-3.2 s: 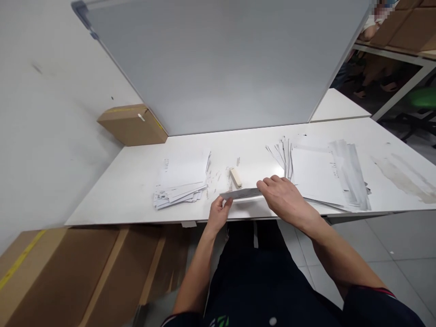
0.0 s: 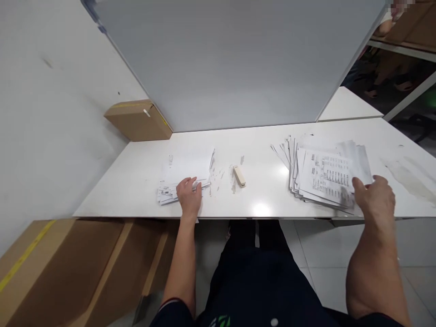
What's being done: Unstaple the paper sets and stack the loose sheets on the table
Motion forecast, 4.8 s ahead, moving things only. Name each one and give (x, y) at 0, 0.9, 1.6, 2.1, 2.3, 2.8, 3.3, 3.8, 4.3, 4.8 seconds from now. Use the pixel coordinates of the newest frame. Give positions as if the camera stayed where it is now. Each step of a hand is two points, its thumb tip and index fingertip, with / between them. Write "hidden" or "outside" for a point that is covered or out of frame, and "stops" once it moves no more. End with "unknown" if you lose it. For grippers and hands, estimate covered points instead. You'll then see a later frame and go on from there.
blank-faced white paper set: (190, 168) (216, 187) (240, 210) (244, 211) (248, 203) (248, 185) (244, 204) (246, 205) (246, 200) (269, 207)
left hand: (200, 184)/(198, 178) (191, 186)/(194, 182) (214, 201)/(222, 196) (219, 200)/(232, 195) (219, 199)/(227, 193) (230, 198)/(225, 185) (227, 201)/(223, 198) (233, 209)/(237, 203) (235, 206)/(237, 200) (232, 193)/(235, 193)

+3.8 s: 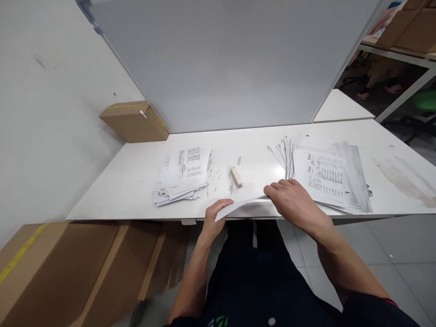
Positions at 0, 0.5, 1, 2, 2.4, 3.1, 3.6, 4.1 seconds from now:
blank-faced white paper set: (243, 205) (243, 200) (266, 207) (265, 201) (315, 174) (319, 176) stops
white paper set with printed forms: (188, 164) (188, 164) (188, 164) (188, 164) (188, 164) (189, 165) (190, 165) (241, 188)
left hand: (231, 209)/(235, 203) (232, 207)/(234, 201) (230, 194)/(232, 194) (230, 193)/(238, 181) (218, 190)/(220, 183) (197, 179)/(193, 170) (182, 171)/(182, 178) (250, 218)/(249, 202)
right hand: (281, 194)/(275, 202) (270, 191)/(268, 195) (278, 194)/(284, 202) (278, 193)/(281, 198) (330, 176)/(331, 180) (265, 200)/(261, 193) (258, 207)/(252, 201) (246, 205)/(240, 196)

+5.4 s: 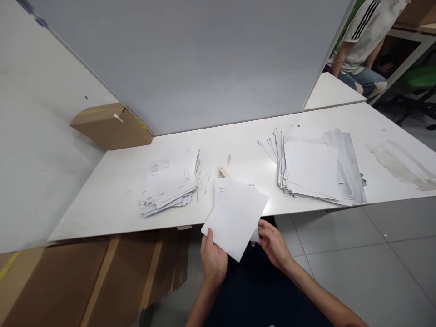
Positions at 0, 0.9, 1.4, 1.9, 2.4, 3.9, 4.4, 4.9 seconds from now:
white paper set with printed forms: (235, 216) (234, 178) (238, 192) (240, 202) (238, 198) (262, 204) (258, 201) (310, 167)
right hand: (257, 227)/(251, 218) (253, 193)/(250, 184) (252, 194)/(249, 187) (275, 194)/(267, 196) (276, 194)/(264, 198) (278, 200)/(282, 208) (275, 199)/(279, 206) (328, 175)/(329, 181)

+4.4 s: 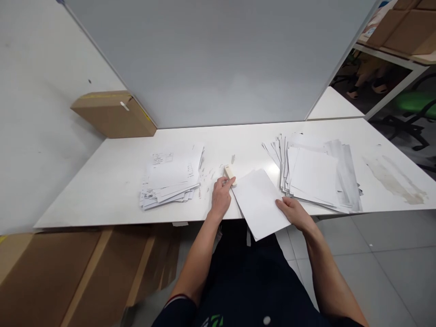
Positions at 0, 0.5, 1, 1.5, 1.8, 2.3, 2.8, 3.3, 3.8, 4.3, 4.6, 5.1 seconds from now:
white paper set with printed forms: (260, 203) (311, 173) stops
white paper set with faint markings: (171, 168) (171, 168) (172, 169) (203, 188) (224, 205) (216, 201) (234, 212) (235, 203) (238, 189) (237, 193) (235, 190) (243, 200)
left hand: (224, 190)/(235, 178) (212, 185)/(214, 176) (180, 180)/(181, 179) (217, 210)/(218, 211) (205, 213)/(206, 217) (178, 212)/(183, 200) (210, 238)/(207, 233) (214, 205)/(212, 194) (222, 196)/(216, 188) (215, 194)/(213, 189) (207, 193)/(202, 186) (226, 209)/(228, 202)
right hand: (277, 201)/(280, 209) (328, 182)/(328, 188) (272, 198)/(270, 190) (237, 201)/(230, 198) (240, 205)/(234, 208) (250, 209)/(243, 206) (247, 220)/(244, 212) (258, 219)/(252, 217) (256, 196)/(253, 193) (252, 196)/(247, 190) (257, 194)/(253, 193) (277, 198)/(265, 200)

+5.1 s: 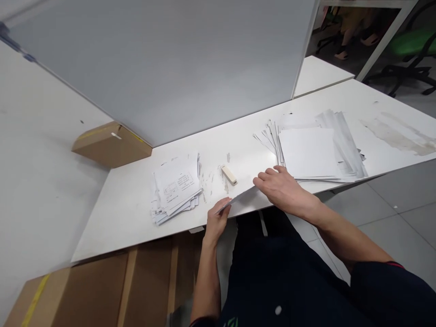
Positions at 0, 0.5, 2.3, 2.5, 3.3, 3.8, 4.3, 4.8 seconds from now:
white paper set with faint markings: (241, 195) (251, 198) (307, 153) stops
paper set with small printed table: (177, 182) (177, 182) (177, 182) (176, 180) (226, 194) (224, 193) (225, 193) (233, 199)
left hand: (230, 206)/(231, 200) (227, 202)/(229, 205) (201, 190)/(194, 186) (201, 188)/(197, 186) (242, 220)/(245, 220) (234, 199)/(233, 200) (212, 211)/(211, 204) (217, 206)/(219, 198)
right hand: (274, 185)/(263, 189) (270, 186)/(271, 190) (315, 158)/(322, 148) (287, 174)/(288, 164) (241, 198)/(240, 205) (238, 211)/(230, 200) (260, 183)/(255, 184) (253, 194)/(250, 191)

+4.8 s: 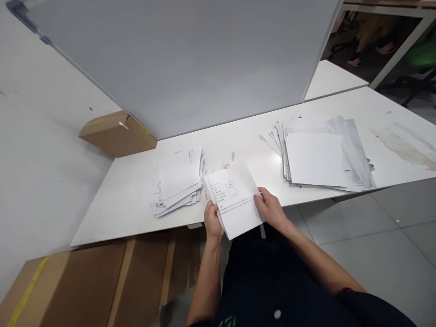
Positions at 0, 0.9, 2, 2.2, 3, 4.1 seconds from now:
paper set with small printed table: (235, 199) (237, 198) (238, 205) (238, 205) (270, 201) (317, 157)
left hand: (218, 204)/(221, 197) (225, 199)/(223, 192) (230, 208)/(234, 201) (230, 206)/(234, 201) (228, 188)/(228, 179) (194, 187)/(191, 181)
right hand: (256, 195)/(252, 192) (254, 189)/(249, 187) (270, 197)/(261, 198) (270, 195)/(261, 197) (282, 198)/(282, 203) (333, 161)/(334, 167)

